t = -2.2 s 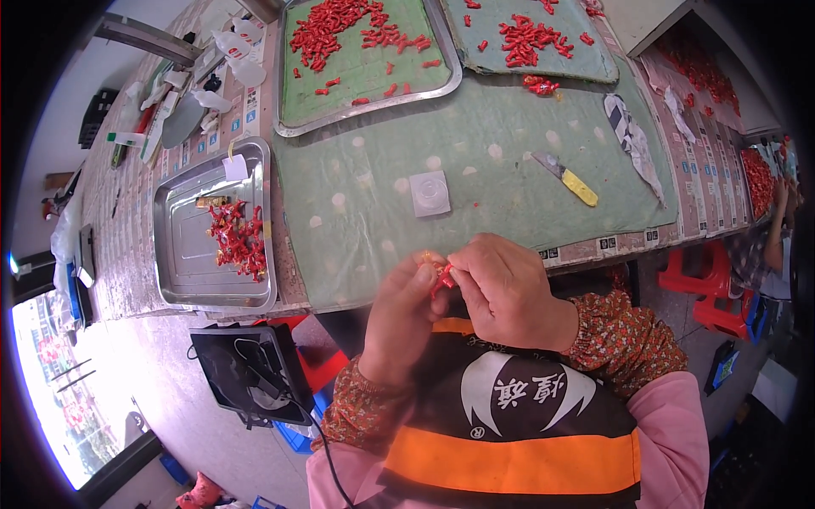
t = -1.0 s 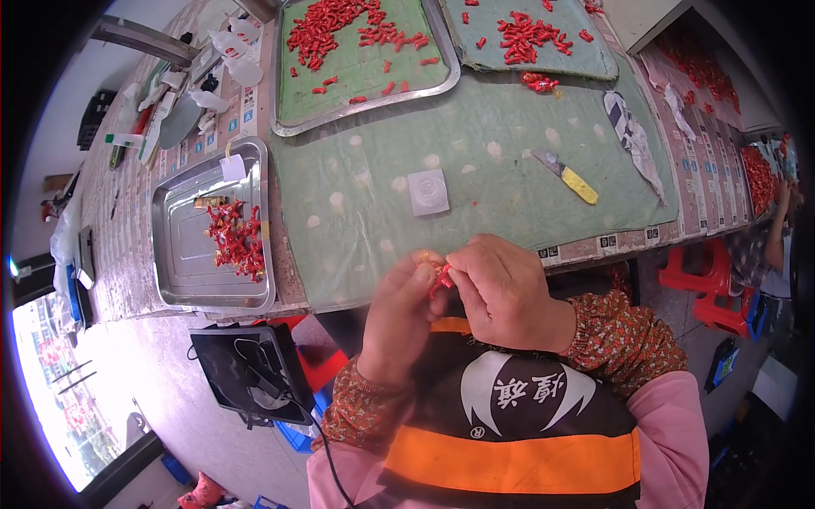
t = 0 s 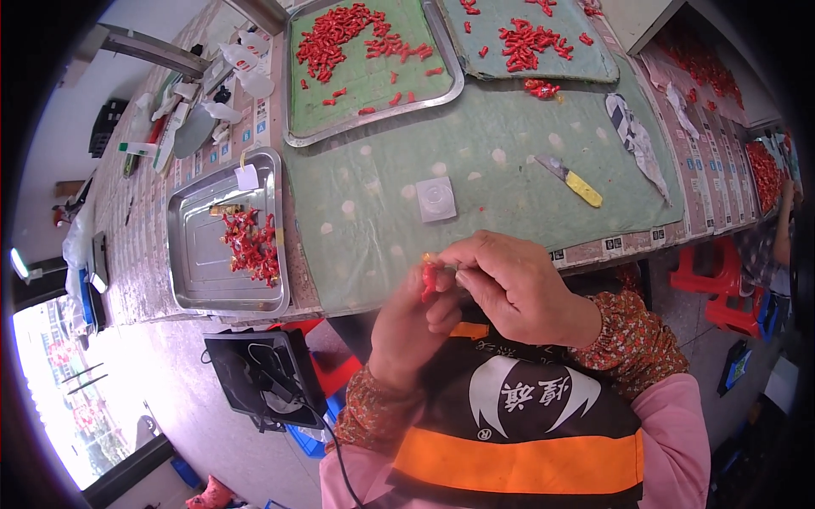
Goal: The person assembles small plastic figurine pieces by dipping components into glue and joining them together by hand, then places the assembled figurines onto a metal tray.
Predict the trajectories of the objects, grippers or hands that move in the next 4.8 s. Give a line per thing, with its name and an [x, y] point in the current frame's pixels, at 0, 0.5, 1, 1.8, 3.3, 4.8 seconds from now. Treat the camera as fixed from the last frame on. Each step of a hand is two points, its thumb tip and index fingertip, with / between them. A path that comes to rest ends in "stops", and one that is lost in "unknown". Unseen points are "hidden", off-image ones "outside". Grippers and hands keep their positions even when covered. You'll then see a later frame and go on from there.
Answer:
red and gold plastic figurine: [429, 275] [423, 280] [429, 280] [433, 278] [472, 340] [472, 347]
left hand: [410, 270]/[436, 263] [405, 271]/[431, 270] [414, 282]/[425, 267] [424, 294]/[433, 291] [468, 348]/[472, 340] [470, 351]/[471, 347]
right hand: [470, 271]/[453, 259] [465, 268]/[450, 263] [470, 270]/[456, 262] [456, 293]/[457, 275] [497, 341]/[493, 329] [493, 347]/[497, 338]

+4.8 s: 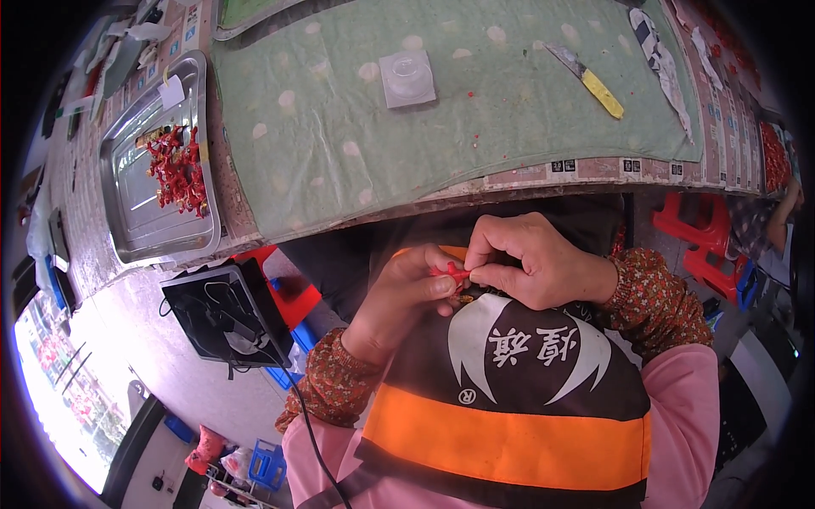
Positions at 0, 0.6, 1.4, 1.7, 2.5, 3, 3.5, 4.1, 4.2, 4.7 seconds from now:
red and gold plastic figurine: [452, 275] [452, 274] [451, 275] [452, 275] [450, 267] [448, 258] [446, 261] [449, 269] stops

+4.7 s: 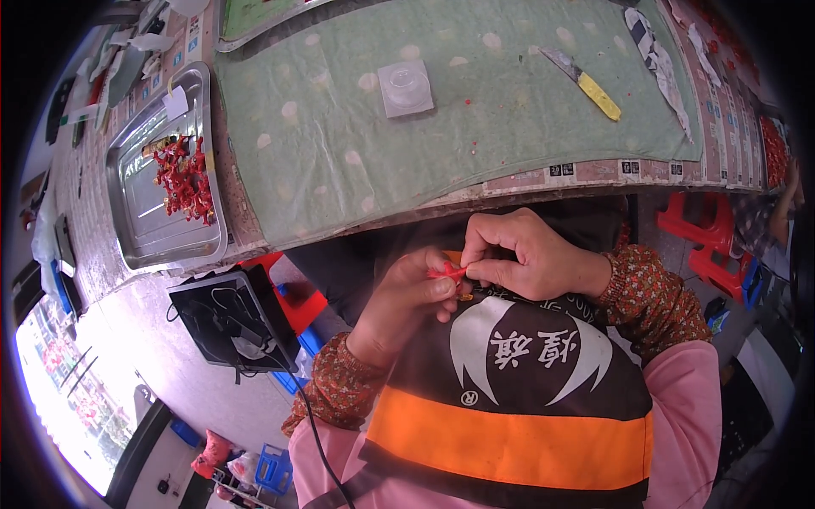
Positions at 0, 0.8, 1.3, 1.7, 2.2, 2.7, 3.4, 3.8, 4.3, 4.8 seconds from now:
red and gold plastic figurine: [451, 274] [452, 273] [448, 259] [446, 258] [444, 256] [444, 251] [235, 215] [186, 185] [156, 189] hidden
left hand: [450, 280]/[445, 275] [450, 280]/[445, 274] [458, 285]/[445, 252] [457, 281]/[441, 250] [454, 278]/[439, 250] [437, 273]/[442, 245] [266, 211]/[249, 202] [197, 184]/[181, 183] [170, 192]/[145, 192] [140, 173]/[140, 171]
right hand: [474, 270]/[480, 263] [474, 268]/[481, 263] [475, 256]/[475, 248] [477, 255]/[468, 241] [476, 249]/[464, 234] [475, 243]/[465, 231] [493, 250]/[480, 237] [499, 238]/[487, 223] [556, 157]/[547, 143] [591, 94]/[582, 86]

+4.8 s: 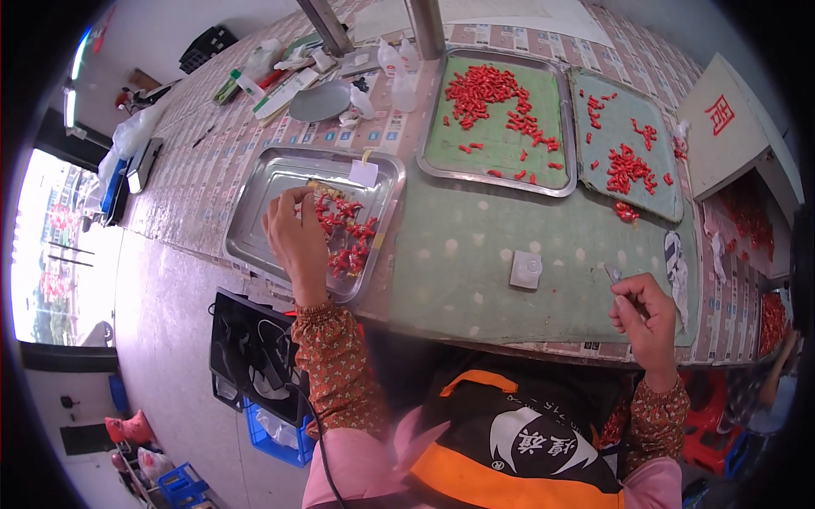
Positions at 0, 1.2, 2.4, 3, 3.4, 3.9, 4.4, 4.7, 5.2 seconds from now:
small flat gold packet: [318, 187] [328, 175] [390, 133] [406, 127] stops
red and gold plastic figurine: [627, 215] [627, 215] [627, 215] [627, 215] [627, 215] [627, 215] [627, 215] [610, 220] [605, 237]
left hand: [309, 198]/[306, 195] [321, 188]/[312, 180] [434, 315]/[436, 315] [489, 356]/[498, 354] [537, 356]/[546, 349] [526, 330]/[531, 317] [508, 313]/[515, 300] stops
right hand: [623, 299]/[619, 293] [458, 251]/[452, 239] [415, 143]/[409, 132] [666, 265]/[668, 265] [643, 272]/[648, 270] [621, 300]/[633, 296] [628, 246]/[633, 237] [621, 232]/[620, 213] [641, 221]/[640, 215]

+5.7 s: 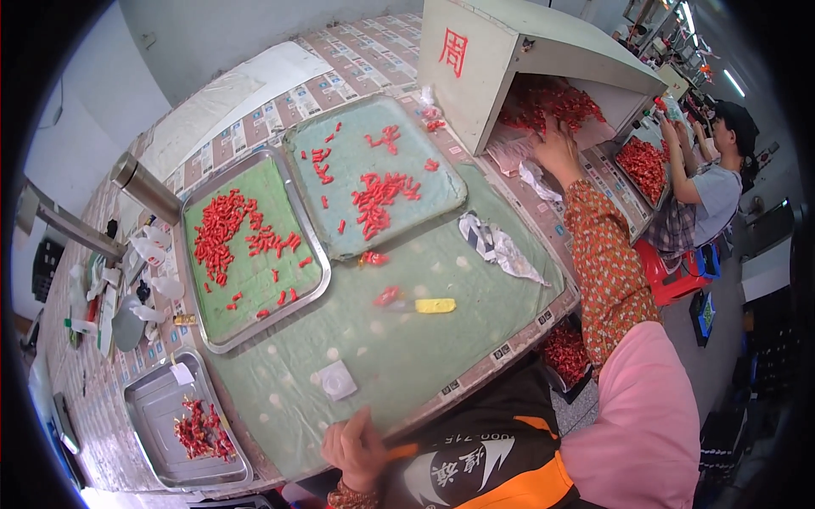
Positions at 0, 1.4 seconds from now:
right hand: [531, 130]/[545, 111] [490, 104]/[496, 99]

